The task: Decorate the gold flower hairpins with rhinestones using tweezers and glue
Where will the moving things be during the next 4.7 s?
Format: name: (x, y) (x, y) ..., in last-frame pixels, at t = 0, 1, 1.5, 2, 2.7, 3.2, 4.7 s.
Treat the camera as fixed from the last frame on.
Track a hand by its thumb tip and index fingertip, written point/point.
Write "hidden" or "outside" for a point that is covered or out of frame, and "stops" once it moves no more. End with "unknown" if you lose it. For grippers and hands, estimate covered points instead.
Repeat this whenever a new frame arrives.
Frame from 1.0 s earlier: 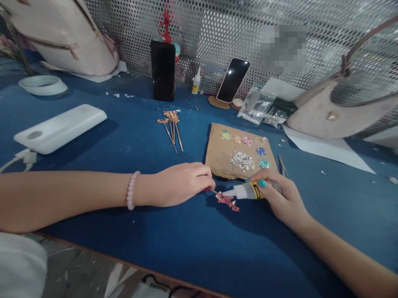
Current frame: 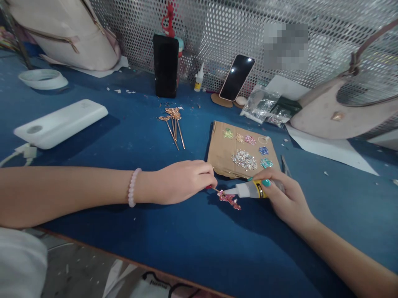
white glue bottle with yellow label: (254, 190) (254, 189) (256, 189) (254, 188) (254, 189) (261, 186) (257, 206)
flower hairpin with pink rhinestones: (228, 199) (227, 198) (227, 199) (227, 198) (227, 198) (226, 199) (226, 213)
left hand: (205, 183)/(212, 187) (204, 183)/(211, 188) (204, 183)/(210, 188) (205, 182)/(211, 187) (204, 183)/(212, 188) (203, 183)/(211, 188) (207, 194)/(213, 199)
right hand: (260, 179)/(253, 183) (260, 180)/(252, 183) (259, 179)/(253, 183) (259, 178)/(252, 182) (258, 179)/(253, 184) (267, 190)/(254, 177) (258, 210)/(249, 198)

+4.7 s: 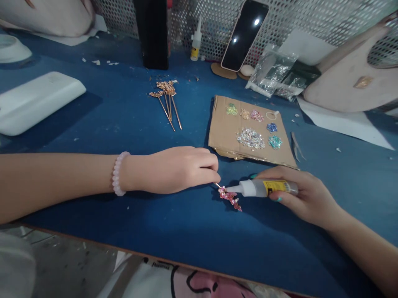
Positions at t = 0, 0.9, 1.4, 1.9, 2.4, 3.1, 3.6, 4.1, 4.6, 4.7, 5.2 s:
white glue bottle with yellow label: (264, 188) (269, 184) (275, 179) (294, 159) (294, 159) (293, 159) (292, 160) (290, 160) (276, 174) (275, 173) (269, 176)
flower hairpin with pink rhinestones: (229, 197) (228, 194) (229, 192) (229, 191) (233, 190) (233, 189) (233, 189) (230, 185) (230, 188) (232, 189) (232, 195)
left hand: (208, 178)/(215, 183) (208, 176)/(214, 180) (210, 175)/(220, 178) (213, 177)/(226, 180) (210, 179)/(229, 186) (210, 178)/(233, 191) (208, 176)/(236, 186) (210, 172)/(232, 172) (216, 174)/(218, 178) (216, 177)/(219, 181) (214, 180)/(220, 184)
right hand: (266, 192)/(254, 180) (271, 188)/(260, 176) (278, 184)/(265, 166) (307, 170)/(283, 151) (310, 167)/(287, 150) (311, 168)/(288, 152) (310, 168)/(286, 154) (308, 168)/(282, 152) (274, 176)/(270, 167) (275, 173)/(271, 165) (276, 168)/(267, 170)

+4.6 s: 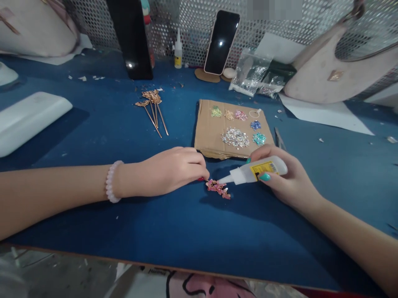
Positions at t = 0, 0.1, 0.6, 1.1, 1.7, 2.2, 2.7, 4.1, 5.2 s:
white glue bottle with yellow label: (256, 171) (255, 169) (250, 172) (247, 173) (249, 170) (253, 167) (253, 168) (253, 170) (265, 162)
flower hairpin with pink rhinestones: (217, 188) (218, 189) (219, 194) (219, 196) (219, 193) (220, 192) (228, 193) (228, 194) (225, 190)
left hand: (202, 176)/(206, 179) (202, 178)/(206, 181) (201, 182)/(208, 184) (198, 181)/(210, 184) (199, 180)/(208, 184) (205, 179)/(204, 183) (212, 176)/(207, 183) stops
right hand: (254, 172)/(251, 164) (254, 170)/(251, 162) (253, 165)/(248, 167) (248, 164)/(245, 169) (252, 162)/(247, 165) (260, 152)/(252, 163) (259, 148)/(251, 165) (261, 152)/(253, 164) (294, 152)/(258, 152)

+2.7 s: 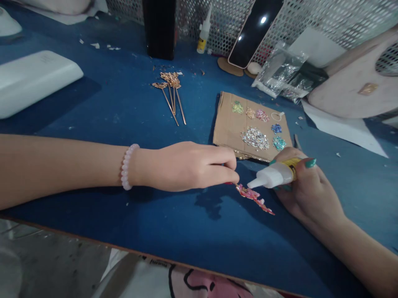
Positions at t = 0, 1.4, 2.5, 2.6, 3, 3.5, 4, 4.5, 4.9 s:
white glue bottle with yellow label: (282, 173) (279, 175) (299, 169) (297, 169) (291, 172) (291, 172) (290, 172) (292, 171) (299, 179)
right hand: (297, 153)/(278, 169) (297, 156)/(279, 168) (349, 163)/(288, 157) unknown

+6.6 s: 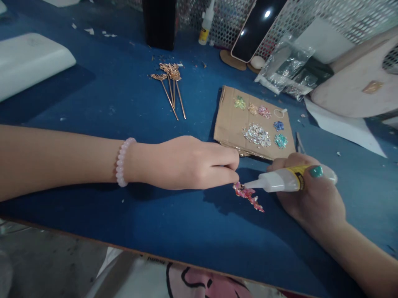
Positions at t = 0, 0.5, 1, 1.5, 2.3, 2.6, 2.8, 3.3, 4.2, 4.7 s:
white glue bottle with yellow label: (292, 179) (296, 178) (301, 178) (308, 177) (336, 162) (339, 163) (346, 158) (331, 166) (331, 164) hidden
flower hairpin with pink rhinestones: (247, 195) (246, 195) (247, 194) (244, 186) (244, 176) (244, 172) (242, 173) (239, 173) (249, 199) (240, 191)
left hand: (232, 176)/(225, 180) (235, 175)/(224, 179) (233, 174)/(225, 178) (226, 170)/(224, 174) (221, 163)/(226, 164) (224, 160)/(225, 161) (224, 162)/(224, 162) (222, 161)/(222, 162) (230, 179)/(226, 178) (224, 177)/(227, 175)
right hand: (308, 167)/(292, 183) (313, 166)/(299, 184) (321, 163)/(299, 180) (356, 169)/(286, 171) (326, 168)/(290, 149) (323, 178)/(294, 149) (319, 176)/(295, 149) (296, 179)/(282, 153) (282, 167)/(287, 155) (327, 156)/(385, 148)

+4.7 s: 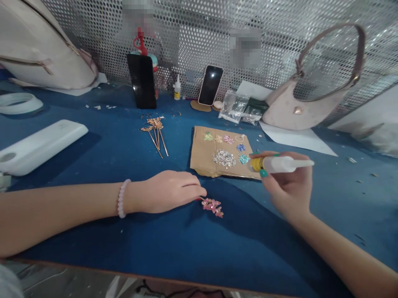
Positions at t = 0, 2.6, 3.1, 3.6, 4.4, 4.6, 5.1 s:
white glue bottle with yellow label: (277, 165) (242, 115) (215, 104) stops
flower hairpin with pink rhinestones: (212, 206) (209, 191) (208, 189) (209, 190) (215, 198) stops
left hand: (198, 197)/(203, 195) (196, 185)/(201, 183) (195, 184)/(200, 184) (195, 184)/(200, 185) (201, 193)/(201, 193) (200, 192)/(201, 191) (200, 192)/(205, 185)
right hand: (258, 170)/(277, 162) (240, 112)/(241, 110) (216, 104)/(219, 101) unknown

